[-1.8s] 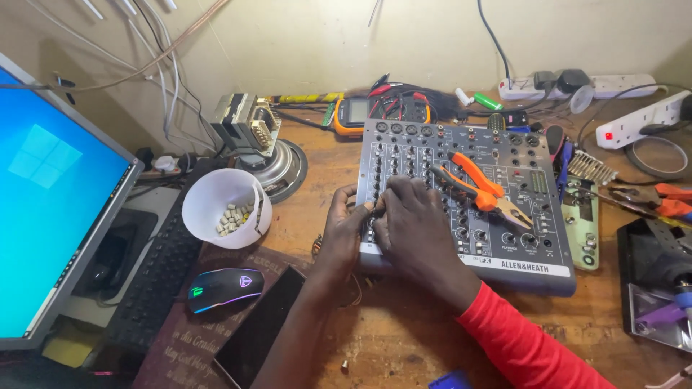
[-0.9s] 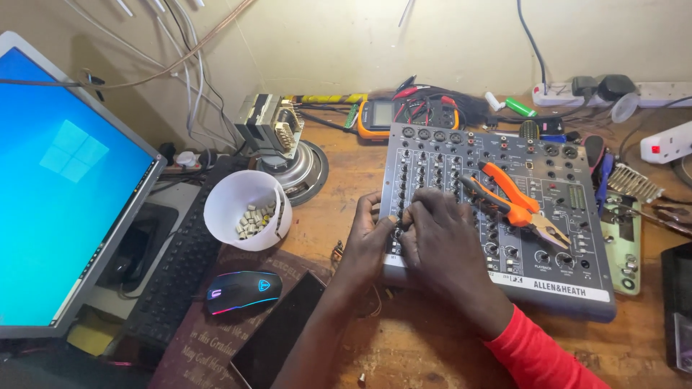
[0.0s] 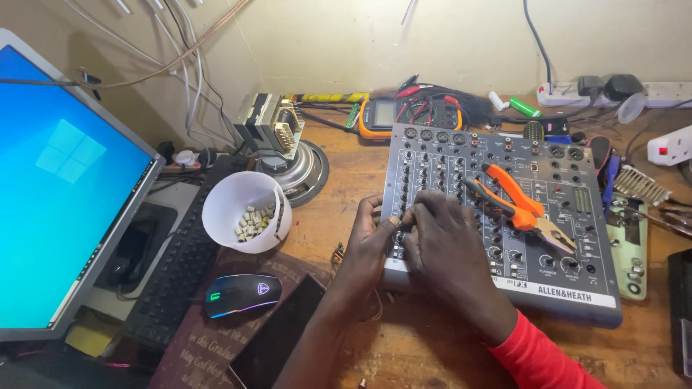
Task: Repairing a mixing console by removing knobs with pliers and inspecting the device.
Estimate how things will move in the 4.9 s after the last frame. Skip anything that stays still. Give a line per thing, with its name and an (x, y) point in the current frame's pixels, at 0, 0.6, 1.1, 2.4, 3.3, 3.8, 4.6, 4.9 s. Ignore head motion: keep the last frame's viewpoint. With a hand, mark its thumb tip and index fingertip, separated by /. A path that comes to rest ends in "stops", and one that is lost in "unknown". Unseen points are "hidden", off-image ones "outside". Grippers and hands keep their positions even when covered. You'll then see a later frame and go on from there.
left hand: (403, 221)/(402, 196) (398, 221)/(393, 198) (402, 223)/(397, 198) (399, 236)/(396, 188) (395, 234)/(394, 189) (394, 235)/(396, 193) (399, 239)/(401, 199) (405, 205)/(401, 179)
right hand: (413, 233)/(412, 233) (414, 233)/(411, 229) (411, 236)/(412, 235) (414, 244)/(408, 238) (413, 247)/(411, 239) (415, 249)/(411, 246) (671, 264)/(663, 267) (662, 266)/(642, 257)

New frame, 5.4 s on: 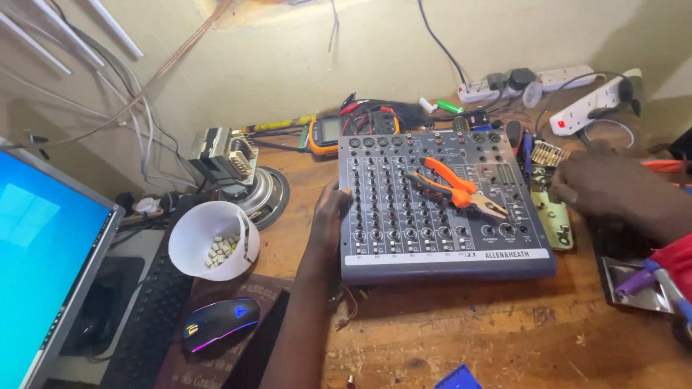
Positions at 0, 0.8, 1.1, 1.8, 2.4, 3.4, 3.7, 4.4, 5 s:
left hand: (347, 191)/(355, 178) (352, 214)/(347, 175) (354, 212)/(345, 177) (354, 213)/(346, 176) (352, 211)/(344, 173) (352, 216)/(347, 176) (351, 216)/(345, 175) (351, 215)/(345, 179) (350, 210)/(344, 177)
right hand: (566, 187)/(581, 197) (356, 209)/(358, 212) (360, 211)/(358, 210) (363, 209)/(359, 210) (361, 207)/(360, 210) (365, 213)/(360, 209) stops

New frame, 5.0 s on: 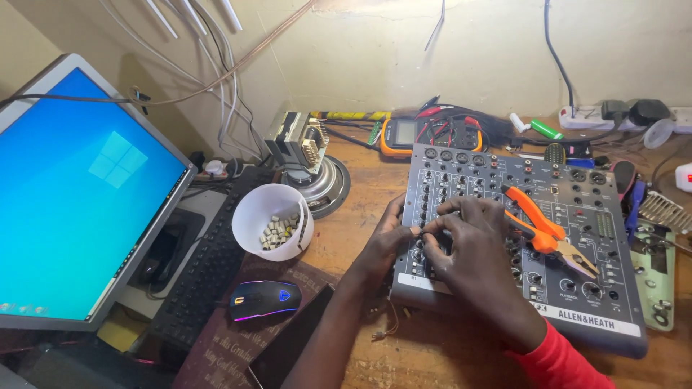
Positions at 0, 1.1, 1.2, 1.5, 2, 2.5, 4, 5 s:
left hand: (418, 229)/(417, 191) (417, 231)/(419, 192) (419, 233)/(420, 193) (417, 223)/(421, 194) (416, 223)/(418, 193) (417, 231)/(419, 197) (414, 241)/(417, 196) (415, 242)/(417, 196)

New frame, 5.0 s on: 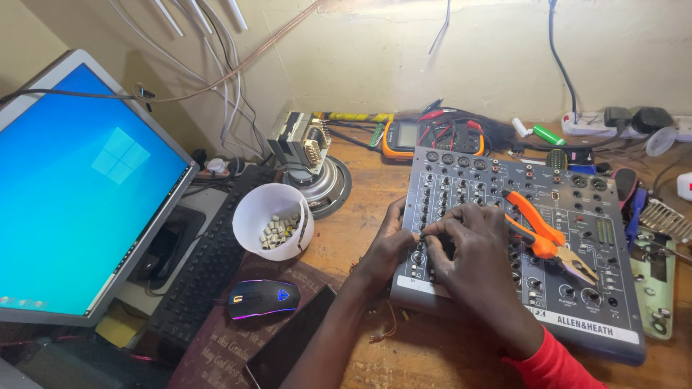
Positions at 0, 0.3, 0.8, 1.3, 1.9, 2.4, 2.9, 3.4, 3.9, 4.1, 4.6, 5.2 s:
left hand: (415, 245)/(418, 199) (414, 247)/(419, 200) (417, 243)/(420, 199) (415, 231)/(419, 199) (417, 225)/(415, 198) (418, 223)/(415, 201) (418, 232)/(417, 201) (418, 229)/(413, 204) (419, 229)/(415, 204) (422, 241)/(415, 206) (420, 238)/(415, 208) (419, 233)/(416, 207)
right hand: (432, 239)/(429, 235) (430, 239)/(429, 235) (432, 241)/(430, 236) (434, 239)/(431, 237) (438, 244)/(429, 236) (439, 240)/(433, 238) (439, 244)/(431, 233) (441, 245)/(434, 238) (439, 247)/(436, 246) (443, 244)/(434, 236) (442, 245)/(434, 237) (443, 247)/(438, 246)

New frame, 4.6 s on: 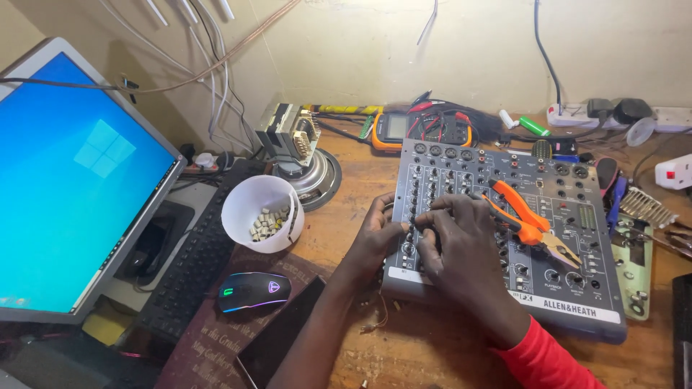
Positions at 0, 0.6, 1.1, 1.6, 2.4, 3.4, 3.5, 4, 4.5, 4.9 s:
right hand: (430, 234)/(423, 225) (431, 235)/(426, 234) (421, 233)/(421, 234) (422, 236)/(421, 234) (423, 234)/(423, 237) (434, 230)/(427, 229) (468, 219)/(454, 211) (684, 285)/(673, 302) (633, 253)/(643, 264) (474, 214)/(465, 203)

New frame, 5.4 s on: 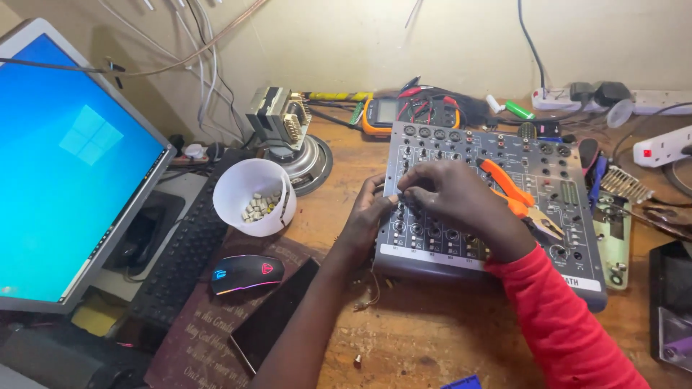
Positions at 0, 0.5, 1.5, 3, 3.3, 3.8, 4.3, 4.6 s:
right hand: (409, 189)/(400, 185) (410, 196)/(398, 191) (413, 197)/(407, 195) (415, 196)/(407, 195) (414, 197)/(406, 194) (413, 198)/(403, 196) (416, 199)/(403, 194) (418, 200)/(405, 198)

